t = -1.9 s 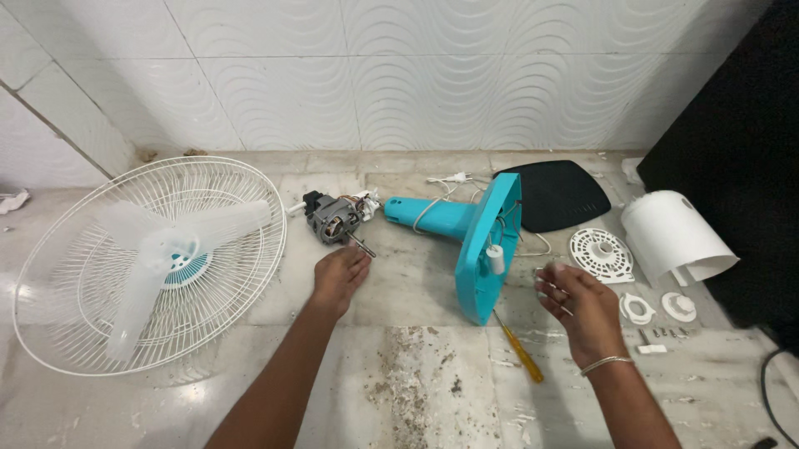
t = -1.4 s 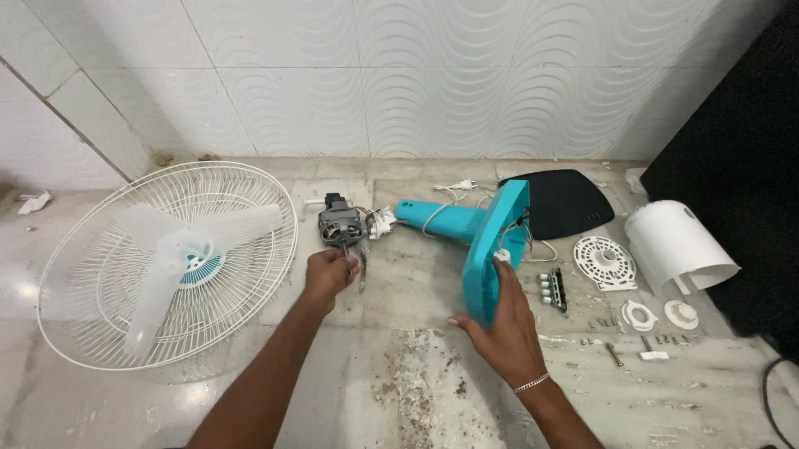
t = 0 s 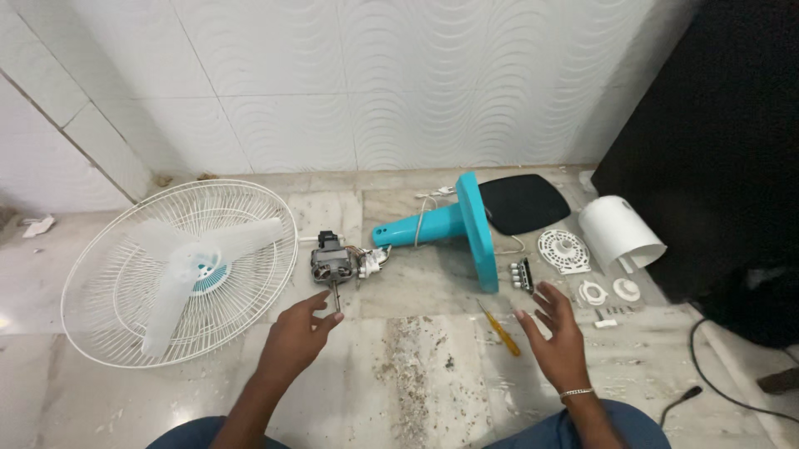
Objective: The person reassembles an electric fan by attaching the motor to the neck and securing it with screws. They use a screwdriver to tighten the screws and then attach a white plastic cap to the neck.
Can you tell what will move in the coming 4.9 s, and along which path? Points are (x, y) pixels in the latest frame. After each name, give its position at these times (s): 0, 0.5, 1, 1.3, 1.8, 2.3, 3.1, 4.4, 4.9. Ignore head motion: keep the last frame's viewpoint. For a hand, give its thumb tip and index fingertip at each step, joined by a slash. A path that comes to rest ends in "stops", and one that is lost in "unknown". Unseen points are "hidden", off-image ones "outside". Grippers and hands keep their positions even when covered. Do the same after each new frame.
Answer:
teal fan stand with base: (454, 226) (454, 226) (454, 226) (454, 226) (454, 226) (454, 226) (453, 239) (467, 237) (464, 239)
left hand: (339, 316)/(325, 293) (325, 302)/(290, 274) (300, 272)/(269, 241) (296, 260)/(272, 243) (314, 269)/(293, 251) (309, 263)/(307, 260) (341, 301)/(329, 262) (372, 287)/(358, 267) (383, 295)/(364, 280)
right hand: (518, 314)/(542, 282) (502, 302)/(528, 275) (586, 252)/(549, 252) (591, 272)/(550, 271) (600, 292)/(565, 293) (570, 275)/(562, 263) (500, 288)/(517, 266) (508, 286)/(523, 277) (506, 288)/(523, 281)

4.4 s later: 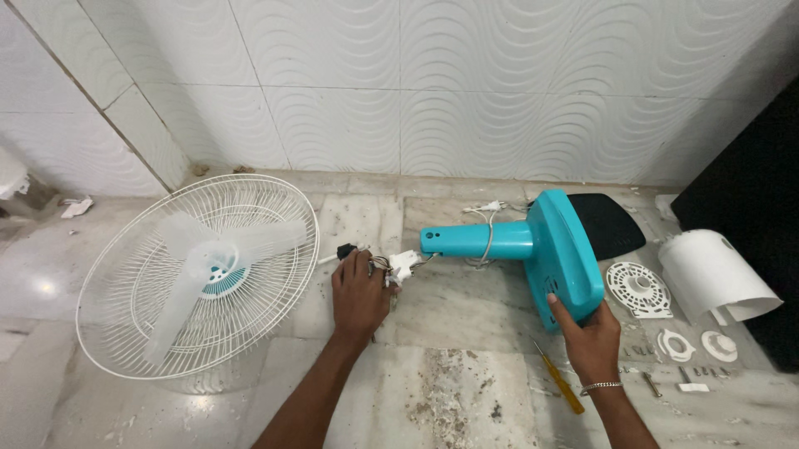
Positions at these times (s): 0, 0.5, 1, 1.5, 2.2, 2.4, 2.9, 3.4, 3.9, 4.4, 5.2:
left hand: (397, 288)/(382, 266) (409, 297)/(388, 280) (403, 297)/(384, 275) (407, 298)/(388, 278) (409, 303)/(390, 281) (409, 298)/(387, 274) stops

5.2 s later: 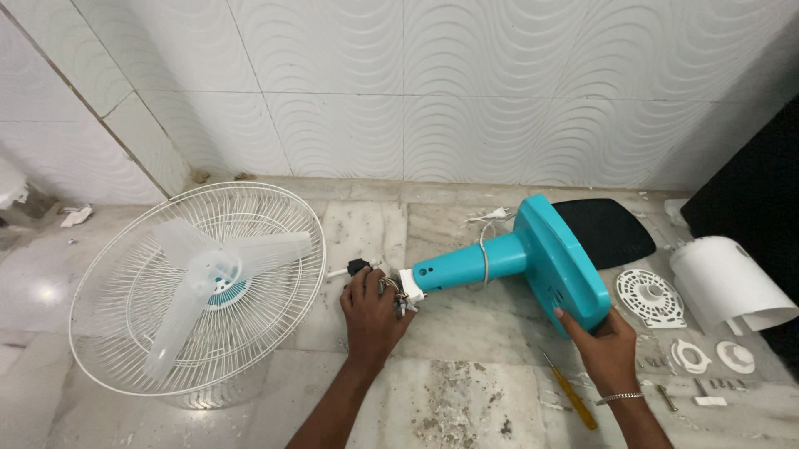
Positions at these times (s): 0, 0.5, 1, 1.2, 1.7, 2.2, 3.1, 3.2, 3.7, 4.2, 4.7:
grey fan motor with white bracket: (375, 288) (376, 293) (379, 310) stops
long metal bolt: (667, 398) (667, 398) (667, 398) (667, 398) hidden hidden (510, 318) (500, 318) (480, 325) (480, 326) (485, 336)
left hand: (413, 309)/(392, 289) (420, 314)/(394, 288) (431, 313)/(412, 287) (429, 308)/(417, 292) (417, 272)/(422, 283) (413, 271)/(428, 285) (446, 311)/(416, 264) (461, 328)/(434, 276) (475, 340)/(471, 318) (474, 335)/(470, 323) (478, 340)/(477, 329)
right hand: (559, 313)/(576, 302) (613, 312)/(644, 277) (700, 338)/(704, 321) (732, 344)/(739, 336) (664, 386)/(670, 381) (671, 374)/(676, 367) (527, 315)/(519, 299) (518, 322)/(511, 308) (502, 330)/(493, 314) (499, 331)/(490, 320) (496, 330)/(484, 329)

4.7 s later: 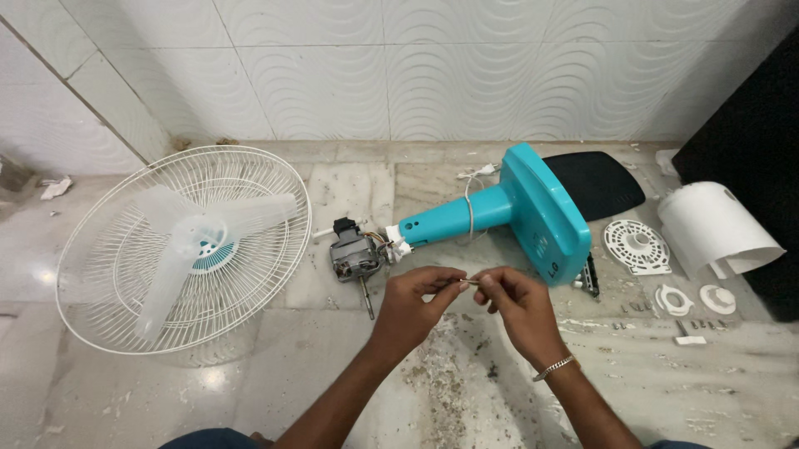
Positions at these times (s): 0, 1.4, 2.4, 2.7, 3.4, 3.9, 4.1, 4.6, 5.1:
long metal bolt: (469, 282) (467, 282) (467, 282) (467, 284) (468, 287) (468, 287) (467, 288) (465, 284) (449, 263)
left hand: (462, 287)/(463, 276) (461, 288)/(460, 277) (461, 287)/(460, 277) (461, 288)/(460, 277) (460, 290)/(459, 280) (460, 291)/(459, 280) (460, 290)/(458, 279) (459, 287)/(456, 277) (438, 265)/(439, 263)
right hand: (481, 277)/(470, 278) (476, 297)/(486, 266) (485, 282)/(477, 275) (481, 292)/(476, 281) (492, 274)/(471, 286) (487, 274)/(465, 294) (476, 295)/(475, 282) (483, 291)/(480, 283) (497, 279)/(490, 268)

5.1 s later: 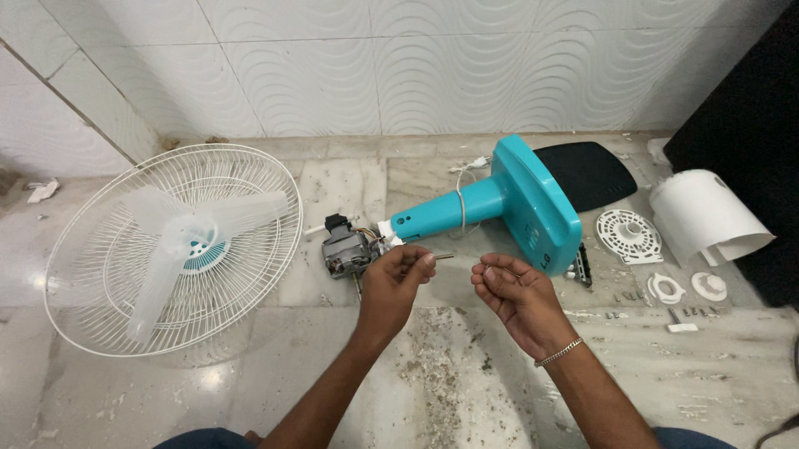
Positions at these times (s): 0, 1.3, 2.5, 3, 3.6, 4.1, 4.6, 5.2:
long metal bolt: (442, 256) hidden (399, 215) (400, 216) (401, 217) hidden hidden hidden
left hand: (430, 258)/(432, 256) (407, 241)/(405, 240) (394, 215)/(393, 208) (396, 222)/(405, 216) (374, 206)/(389, 190) (422, 268)/(402, 214) (402, 255)/(396, 217) (405, 250)/(398, 223)
right hand: (489, 271)/(483, 260) (505, 310)/(501, 303) (538, 238)/(572, 204) (538, 236)/(572, 202) (540, 236)/(569, 205) (540, 237)/(570, 204) (543, 240)/(575, 204) (549, 250)/(586, 207)

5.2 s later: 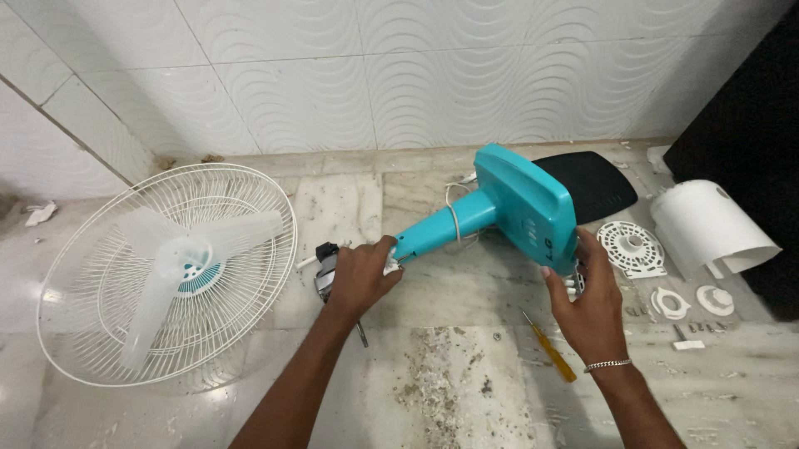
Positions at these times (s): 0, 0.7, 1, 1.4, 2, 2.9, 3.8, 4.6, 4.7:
grey fan motor with white bracket: (340, 276) (339, 283) (350, 300) (354, 309) stops
small metal nut: (497, 335) (497, 335) (497, 335) (497, 335) (497, 335) hidden (432, 299) stops
left hand: (400, 272)/(392, 245) (401, 278)/(396, 253) (408, 293)/(404, 273) (415, 292)/(406, 278) (418, 293)/(405, 282) stops
right hand: (544, 271)/(579, 228) (544, 270)/(586, 227) (548, 263)/(602, 214) (548, 265)/(594, 218) (512, 338)/(507, 328) (458, 313)/(459, 309) (431, 304)/(434, 298) stops

